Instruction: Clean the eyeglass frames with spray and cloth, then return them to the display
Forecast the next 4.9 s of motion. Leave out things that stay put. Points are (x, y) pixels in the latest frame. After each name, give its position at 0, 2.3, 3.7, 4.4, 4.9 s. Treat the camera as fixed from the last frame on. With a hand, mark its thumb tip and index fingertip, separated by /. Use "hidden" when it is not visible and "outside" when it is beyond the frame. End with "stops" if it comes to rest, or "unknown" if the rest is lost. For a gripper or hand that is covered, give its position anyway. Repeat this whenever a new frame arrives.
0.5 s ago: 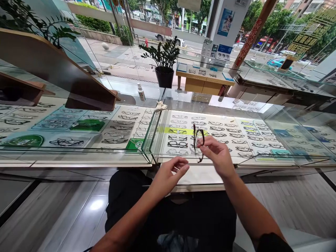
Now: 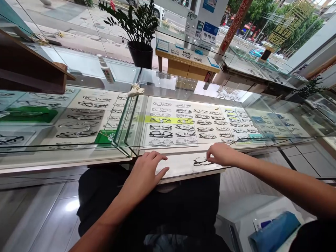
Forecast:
dark thick-rimmed eyeglasses: (202, 162) (207, 137) hidden (205, 136) (205, 136)
right hand: (210, 160)/(208, 162) (208, 139)/(209, 136) (146, 108)/(166, 99) (173, 138)/(177, 149) (189, 151)/(195, 157)

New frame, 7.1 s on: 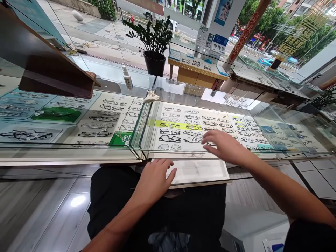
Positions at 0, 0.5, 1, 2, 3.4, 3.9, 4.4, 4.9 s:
black thin-rimmed eyeglasses: (191, 141) (191, 141) (193, 137) (201, 126) (192, 127) stops
dark-rimmed eyeglasses: (192, 133) (192, 133) (192, 133) hidden hidden hidden (190, 138) (187, 168)
left hand: (174, 168)/(173, 167) (174, 168)/(173, 168) (174, 169)/(173, 168) (174, 168)/(172, 168) (174, 169)/(172, 162) (174, 169)/(172, 161) (173, 169)/(172, 163) (162, 168)/(169, 162)
right hand: (202, 147)/(201, 148) (195, 152)/(193, 145) unknown

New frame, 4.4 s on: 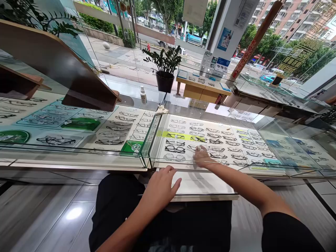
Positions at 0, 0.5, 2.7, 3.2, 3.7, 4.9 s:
dark-rimmed eyeglasses: (195, 149) (192, 177) (195, 132) stops
thin metal-rimmed eyeglasses: hidden hidden hidden hidden (188, 176) (199, 127)
left hand: (178, 178)/(177, 172) (168, 176)/(174, 171) (171, 176)/(176, 172) (171, 176)/(175, 173) (171, 176)/(173, 175) (170, 175)/(172, 182)
right hand: (192, 161)/(193, 154) (199, 190)/(198, 183) unknown

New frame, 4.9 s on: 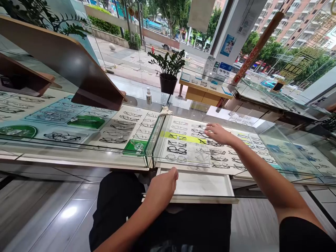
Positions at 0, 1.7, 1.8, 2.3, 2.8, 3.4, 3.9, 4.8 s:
light wire-rimmed eyeglasses: hidden hidden hidden (191, 156) (192, 174) (222, 119) (213, 112) (207, 124)
left hand: (173, 175)/(175, 181) (182, 172)/(175, 186) (182, 171)/(175, 185) (184, 172)/(176, 185) (179, 174)/(175, 186) (176, 172)/(173, 184) stops
right hand: (204, 133)/(203, 133) (189, 140)/(194, 133) (189, 140)/(194, 133) (189, 158)/(193, 146) (193, 183)/(194, 167) (237, 134)/(224, 124) (210, 117)/(215, 112) (203, 123)/(205, 127)

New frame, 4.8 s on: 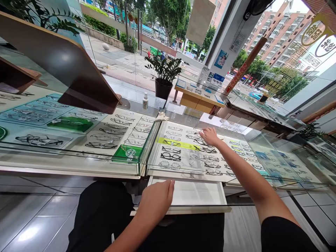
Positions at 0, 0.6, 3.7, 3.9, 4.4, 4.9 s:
dark wire-rimmed eyeglasses: hidden hidden hidden (179, 142) (168, 180) (202, 194)
left hand: (172, 181)/(168, 194) (173, 182)/(168, 195) (176, 184)/(168, 197) (176, 187)/(168, 198) stops
right hand: (199, 131)/(200, 134) (195, 135)/(191, 141) unknown

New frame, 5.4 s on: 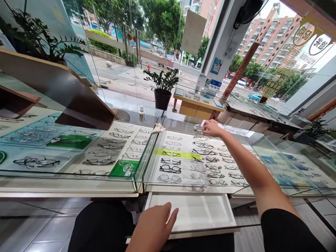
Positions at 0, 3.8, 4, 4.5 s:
left hand: (173, 208)/(166, 224) (173, 205)/(167, 217) (176, 203)/(169, 216) (175, 197)/(171, 205)
right hand: (203, 132)/(205, 134) (193, 124)/(191, 122) (186, 169)/(182, 175) (185, 209)/(183, 212)

